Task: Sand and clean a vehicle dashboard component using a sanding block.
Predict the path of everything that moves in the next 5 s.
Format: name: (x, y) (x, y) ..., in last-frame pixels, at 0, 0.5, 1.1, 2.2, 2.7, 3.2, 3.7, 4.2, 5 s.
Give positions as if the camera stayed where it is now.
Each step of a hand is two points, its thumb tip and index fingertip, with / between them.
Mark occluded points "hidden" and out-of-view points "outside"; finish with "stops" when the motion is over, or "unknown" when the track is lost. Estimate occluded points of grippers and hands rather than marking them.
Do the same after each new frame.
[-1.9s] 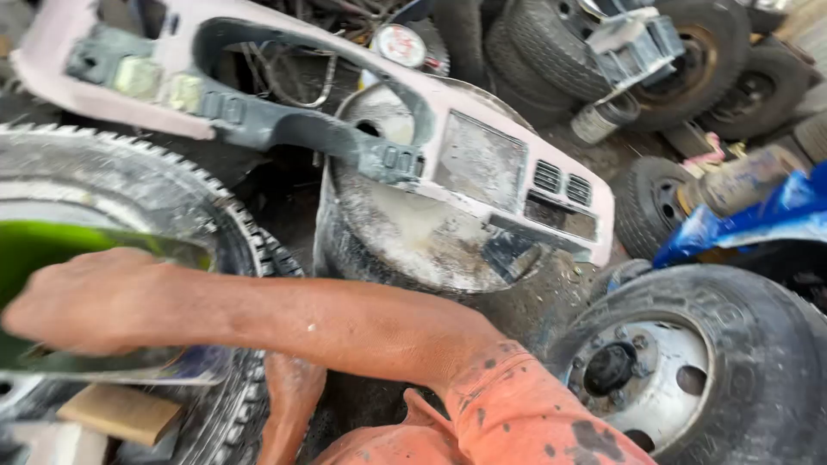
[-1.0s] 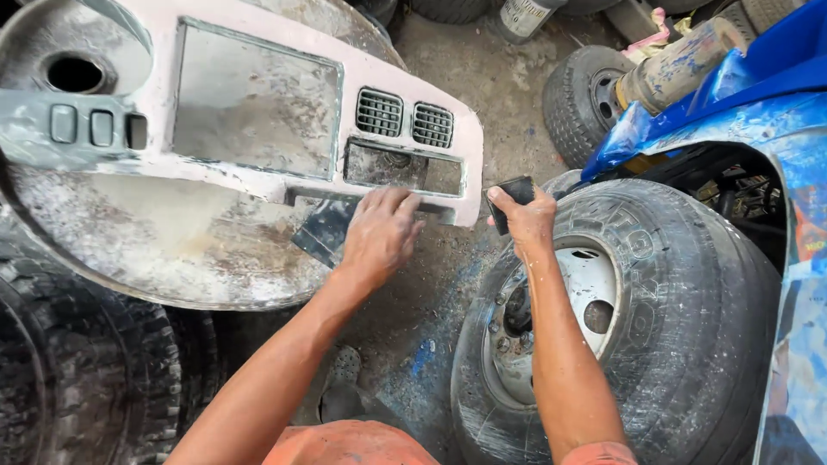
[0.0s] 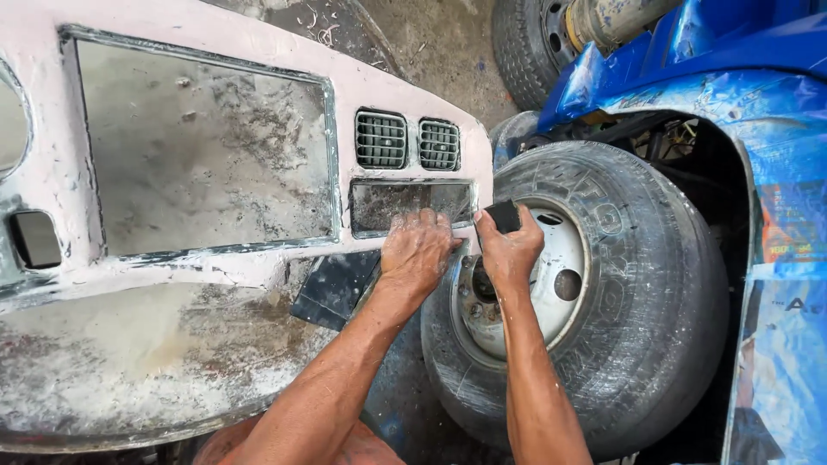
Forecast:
black sanding block: (503, 217) (502, 214) (500, 209) (501, 197) (501, 197) (510, 196) (494, 212) stops
right hand: (482, 207)/(492, 211) (483, 200)/(496, 206) (484, 207)/(496, 212) (483, 205)/(496, 208) (483, 201)/(495, 208) (485, 200)/(496, 205) (476, 215)/(488, 210) (477, 222)/(487, 222) (472, 222)/(481, 220)

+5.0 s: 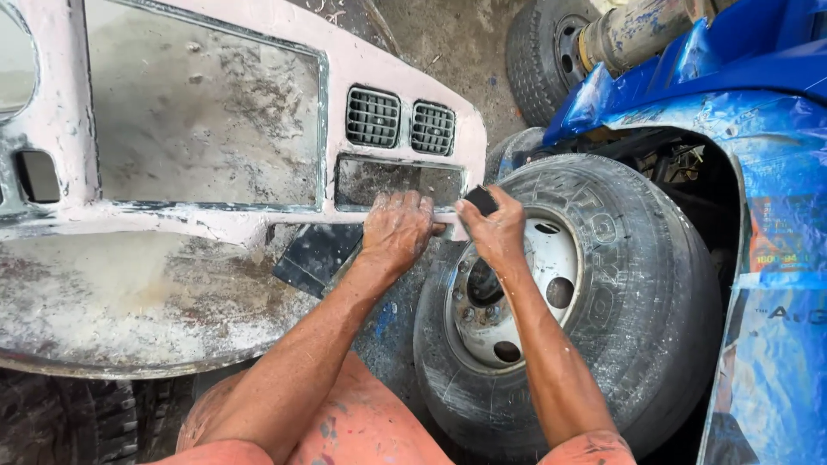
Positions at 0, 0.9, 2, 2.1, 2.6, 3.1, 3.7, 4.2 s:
pink primed dashboard panel: (335, 136) (334, 137) (335, 133) (328, 123) (337, 129) (335, 114) stops
black sanding block: (479, 201) (481, 208) (464, 222) (394, 205) (443, 221) (422, 224) (449, 214) (366, 217)
left hand: (441, 229)/(423, 211) (432, 228)/(424, 206) (327, 189)/(314, 138) (332, 182)/(316, 131) (341, 167)/(319, 163) (337, 161)/(315, 162) (341, 155)/(316, 160) (344, 161)/(319, 164)
right hand: (457, 203)/(465, 202) (461, 207)/(472, 211) (431, 212)/(438, 213) (393, 206)/(403, 202) (411, 211)/(419, 217) (415, 203)/(421, 213) (415, 198)/(417, 209) (374, 200)/(379, 216)

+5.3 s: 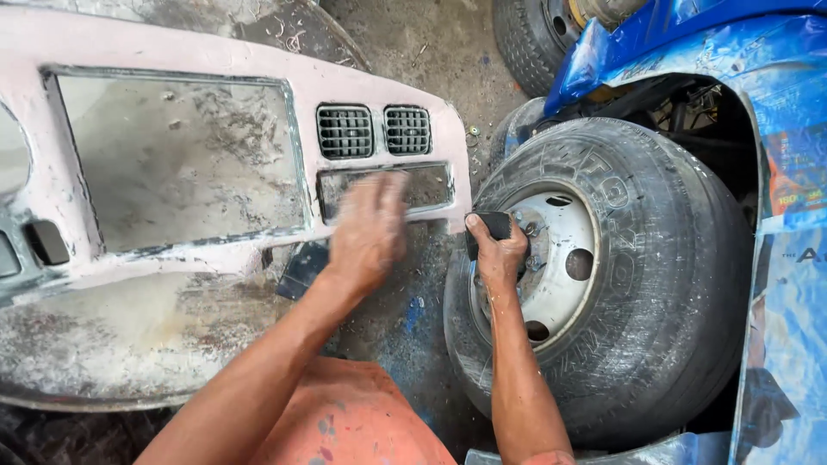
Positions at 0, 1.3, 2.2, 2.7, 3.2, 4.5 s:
black sanding block: (491, 229) (461, 185) (463, 178) (463, 184) (470, 170) (469, 171)
left hand: (399, 201)/(384, 164) (442, 226)/(428, 211) (446, 232)/(426, 215) (445, 229)/(423, 207) (451, 236)/(426, 211) (449, 236)/(423, 213)
right hand: (473, 218)/(477, 221) (443, 179)/(454, 170) (443, 188)/(456, 187) (443, 190)/(456, 191) (449, 177)/(460, 179) (448, 178)/(459, 175)

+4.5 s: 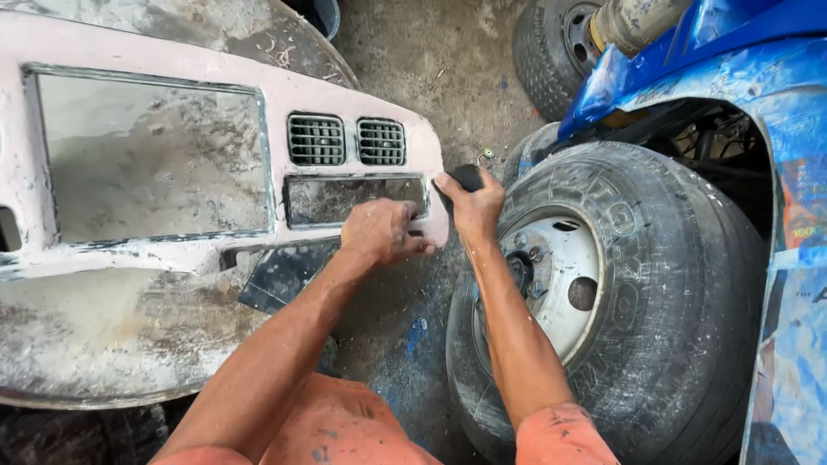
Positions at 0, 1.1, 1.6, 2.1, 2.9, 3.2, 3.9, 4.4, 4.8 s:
pink primed dashboard panel: (278, 159) (278, 149) (284, 147) (282, 149) (281, 131) (279, 139) (281, 142) (280, 145) (275, 153)
black sanding block: (463, 181) (454, 189) (453, 171) (448, 165) (465, 175) (461, 125) (462, 127) (458, 132) (448, 120)
right hand: (440, 187)/(453, 185) (430, 177)/(446, 175) (431, 163)/(451, 168) (429, 160)/(450, 160) (440, 163)/(453, 163) (435, 135)/(451, 134) (432, 128)/(451, 131) (429, 143)/(443, 140) (428, 128)/(443, 123)

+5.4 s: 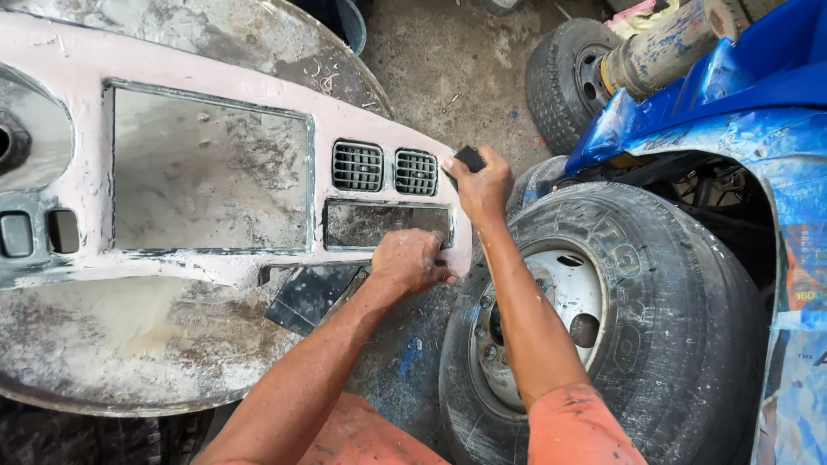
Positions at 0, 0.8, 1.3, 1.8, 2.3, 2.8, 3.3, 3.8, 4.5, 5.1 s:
black sanding block: (467, 161) (463, 176) (457, 189) (449, 187) (434, 195) (432, 186) (389, 191) (392, 197) (414, 199) (412, 195)
right hand: (447, 178)/(468, 179) (441, 180)/(459, 176) (436, 191)/(450, 191) (425, 203)/(442, 189) (420, 209)/(436, 199) (398, 206)/(418, 191) (379, 209)/(400, 198) (387, 206)/(406, 198) (388, 202)/(404, 195) (380, 199)/(399, 191)

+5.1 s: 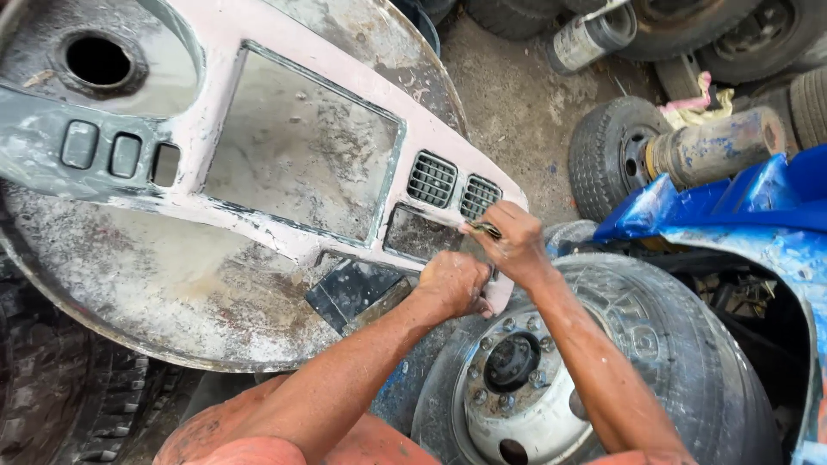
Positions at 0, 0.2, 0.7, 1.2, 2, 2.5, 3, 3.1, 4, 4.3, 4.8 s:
pink primed dashboard panel: (401, 186) (400, 187) (404, 186) (404, 192) (407, 194) (403, 195) (405, 202) (405, 199) (405, 201) (404, 205) (408, 195)
black sanding block: (485, 229) (445, 213) (456, 209) (557, 269) (528, 317) (524, 330) (523, 332) (521, 330) (530, 311) (531, 315) (536, 316)
left hand: (486, 315)/(468, 283) (486, 314)/(469, 283) (486, 319)/(471, 288) (500, 319)/(484, 288) (490, 323)/(489, 291) stops
right hand: (452, 224)/(473, 222) (433, 218)/(454, 212) (424, 212)/(448, 207) (535, 262)/(547, 266) (517, 299)/(521, 309) (515, 307)/(524, 316) (511, 312)/(517, 325) (508, 316)/(515, 331) (518, 302)/(523, 321) (521, 301)/(523, 317) (521, 302)/(525, 309)

